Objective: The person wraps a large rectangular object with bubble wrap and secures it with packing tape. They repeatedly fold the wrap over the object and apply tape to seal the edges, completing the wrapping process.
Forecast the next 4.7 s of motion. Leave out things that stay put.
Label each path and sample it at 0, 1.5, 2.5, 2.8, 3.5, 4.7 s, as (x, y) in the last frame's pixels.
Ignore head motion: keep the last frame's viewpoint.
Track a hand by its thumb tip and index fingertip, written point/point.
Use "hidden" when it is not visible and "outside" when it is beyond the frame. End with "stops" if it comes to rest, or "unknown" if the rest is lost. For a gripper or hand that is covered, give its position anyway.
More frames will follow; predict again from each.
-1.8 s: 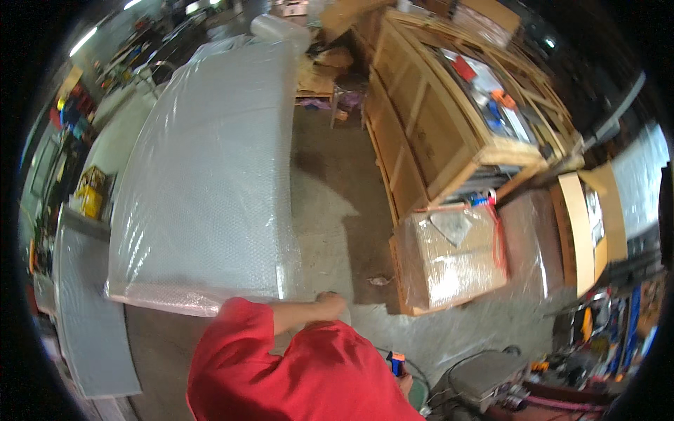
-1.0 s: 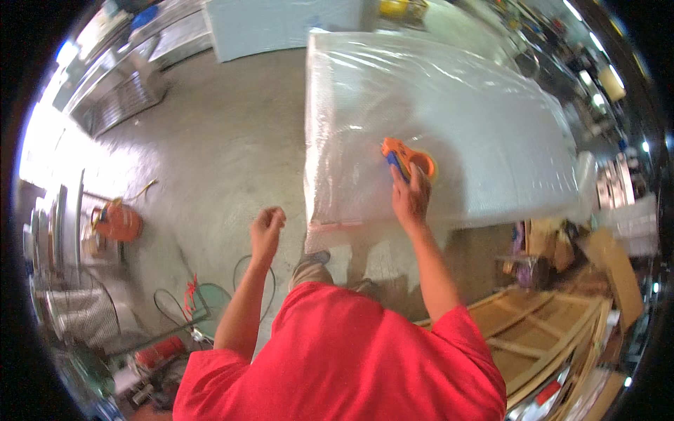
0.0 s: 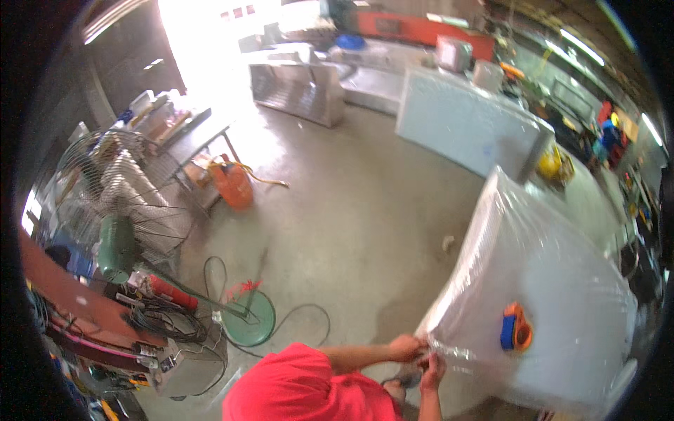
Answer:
orange and blue tape dispenser: (516, 328) (516, 328) (449, 367) (425, 374) (421, 358) (417, 358)
large bubble wrap sheet: (537, 295) (533, 298) (540, 301) (540, 301) (534, 313) (513, 314)
left hand: (412, 354)/(422, 347) (417, 343)/(414, 346) (451, 331)/(447, 335) (435, 353)/(428, 356) (443, 320)/(450, 306) (405, 347)/(404, 342)
right hand: (433, 355)/(426, 362) (420, 343)/(421, 347) (436, 385)/(457, 373) (403, 387)/(437, 378) (401, 371)/(425, 360) (399, 369)/(425, 358)

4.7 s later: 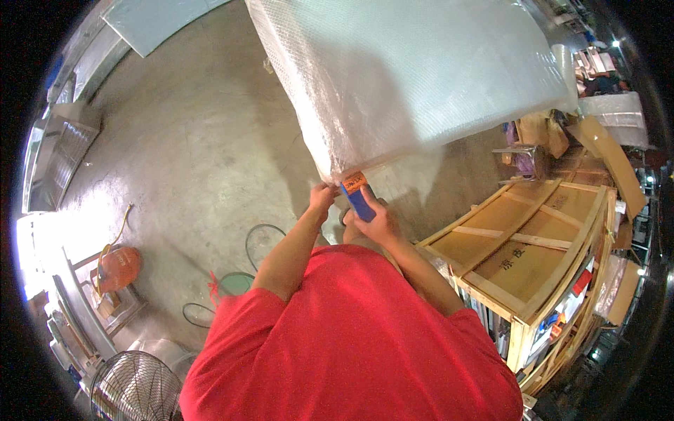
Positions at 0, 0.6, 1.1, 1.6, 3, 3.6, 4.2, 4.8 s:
orange and blue tape dispenser: (358, 196) (352, 205) (329, 196) (327, 195) (357, 203) (347, 200) (428, 211) (545, 184)
large bubble wrap sheet: (400, 68) (403, 72) (401, 74) (401, 69) (411, 62) (394, 67) (429, 37) (429, 37)
left hand: (338, 188)/(332, 183) (327, 185)/(323, 186) (314, 182)/(318, 182) (307, 157)/(321, 151) (322, 109)/(309, 85) (341, 174)/(342, 161) (359, 151)/(355, 151) (441, 146)/(437, 147)
right hand: (356, 216)/(364, 185) (350, 226)/(359, 195) (325, 208)/(332, 182) (328, 206)/(326, 184) (355, 224)/(363, 196) (338, 207)/(342, 183) (415, 226)/(434, 209) (536, 187)/(547, 186)

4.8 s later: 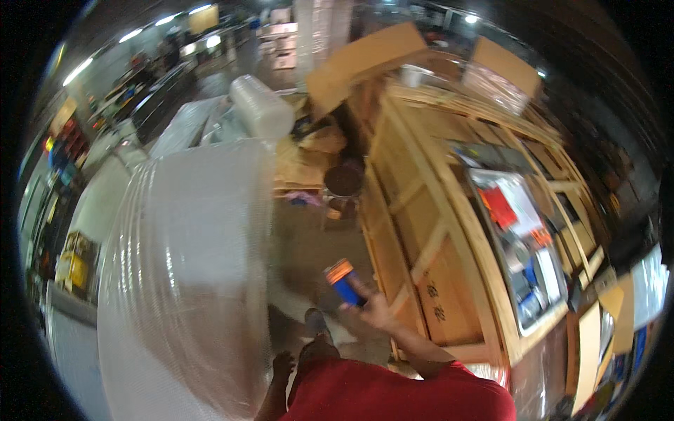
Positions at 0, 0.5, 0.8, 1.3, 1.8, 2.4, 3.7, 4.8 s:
orange and blue tape dispenser: (347, 284) (317, 181) (245, 168) (220, 175) stops
large bubble wrap sheet: (184, 274) (184, 274) (184, 274) (184, 274) (196, 288) (197, 277) (195, 268) (191, 255)
left hand: (289, 355)/(291, 354) (300, 243)/(299, 245) (305, 220)/(303, 223) (274, 198)/(280, 201) (272, 183)/(276, 187) (270, 170)/(275, 170) (274, 166)/(274, 172) (270, 170)/(262, 179)
right hand: (345, 308)/(351, 279) (325, 202)/(319, 178) (256, 182)/(241, 170) (256, 178)/(241, 164) (279, 166)/(279, 165) (273, 162)/(266, 158) (275, 191)/(266, 189) (278, 187)/(282, 193)

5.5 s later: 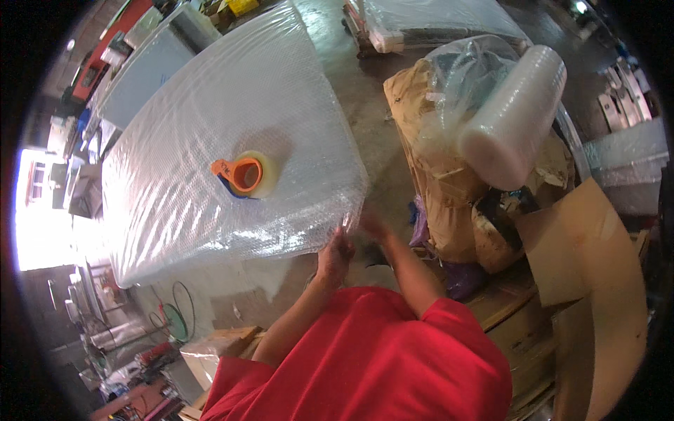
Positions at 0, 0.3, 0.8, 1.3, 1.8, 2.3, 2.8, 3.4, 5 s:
orange and blue tape dispenser: (244, 175) (244, 175) (244, 175) (244, 175) (242, 175) (364, 214) (360, 225) (355, 226) (354, 219)
large bubble wrap sheet: (237, 153) (228, 156) (218, 160) (221, 156) (208, 161) (229, 156) (230, 151) (230, 151) (243, 147)
left hand: (334, 227)/(344, 230) (346, 220)/(349, 219) (352, 216)/(350, 211) (352, 216)/(347, 210) (359, 212)/(359, 202) (358, 225)/(357, 219) (344, 240)/(341, 238) (351, 207)/(353, 211) (349, 212)/(357, 208)
right hand: (348, 214)/(343, 208) (358, 210)/(347, 199) (366, 210)/(366, 212) (358, 210)/(360, 208) (243, 201)/(245, 172) (353, 234)/(375, 204) (347, 243)/(372, 218) (345, 243)/(369, 217) (349, 225)/(354, 214)

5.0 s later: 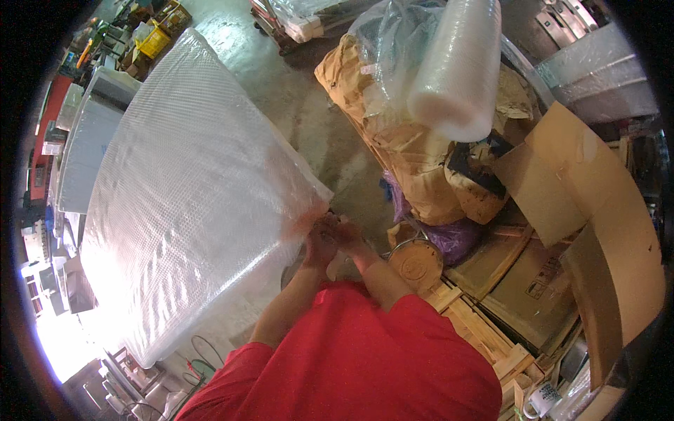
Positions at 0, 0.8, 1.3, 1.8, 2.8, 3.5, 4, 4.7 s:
orange and blue tape dispenser: (330, 223) (384, 253) (362, 223) (204, 288) (148, 324) (193, 374) (193, 369) (189, 363)
large bubble wrap sheet: (195, 200) (187, 203) (170, 199) stops
left hand: (322, 220)/(328, 213) (340, 218)/(344, 208) (297, 182)/(288, 165) (219, 365)/(221, 359) (178, 347)/(182, 348) (178, 354)/(186, 353) (167, 371)/(174, 371) (165, 367)/(168, 366)
right hand: (328, 231)/(329, 217) (370, 270)/(377, 244) (356, 263)/(345, 237) (197, 349)/(172, 335) (142, 361)/(125, 354) (170, 389)/(168, 383) (178, 387)/(170, 382) (178, 384)/(168, 380)

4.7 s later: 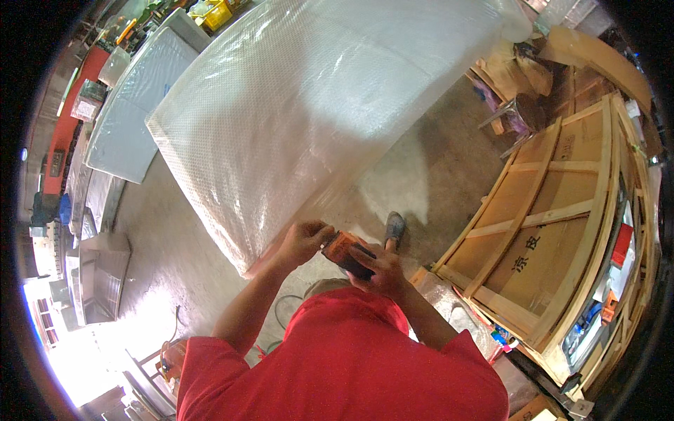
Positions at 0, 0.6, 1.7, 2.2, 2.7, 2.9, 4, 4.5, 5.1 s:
orange and blue tape dispenser: (349, 254) (335, 210) (347, 225) (335, 220) (323, 208) (321, 201) (435, 140) (414, 123) (437, 131)
large bubble wrap sheet: (311, 111) (311, 111) (320, 95) (308, 102) (312, 100) (310, 97) (383, 37) (383, 37) (364, 70)
left hand: (331, 228)/(330, 234) (298, 172)/(277, 152) (315, 217)/(317, 204) (311, 228)/(313, 216) (331, 220)/(328, 212) (331, 201)/(318, 195) (409, 122)/(411, 135) (380, 69)/(375, 66) (389, 132)/(393, 132)
right hand: (353, 271)/(350, 243) (340, 232)/(334, 203) (351, 248)/(346, 215) (339, 237)/(334, 213) (322, 223)/(317, 203) (318, 221)/(319, 201) (439, 161)/(436, 129) (419, 143)/(417, 116) (443, 152)/(438, 122)

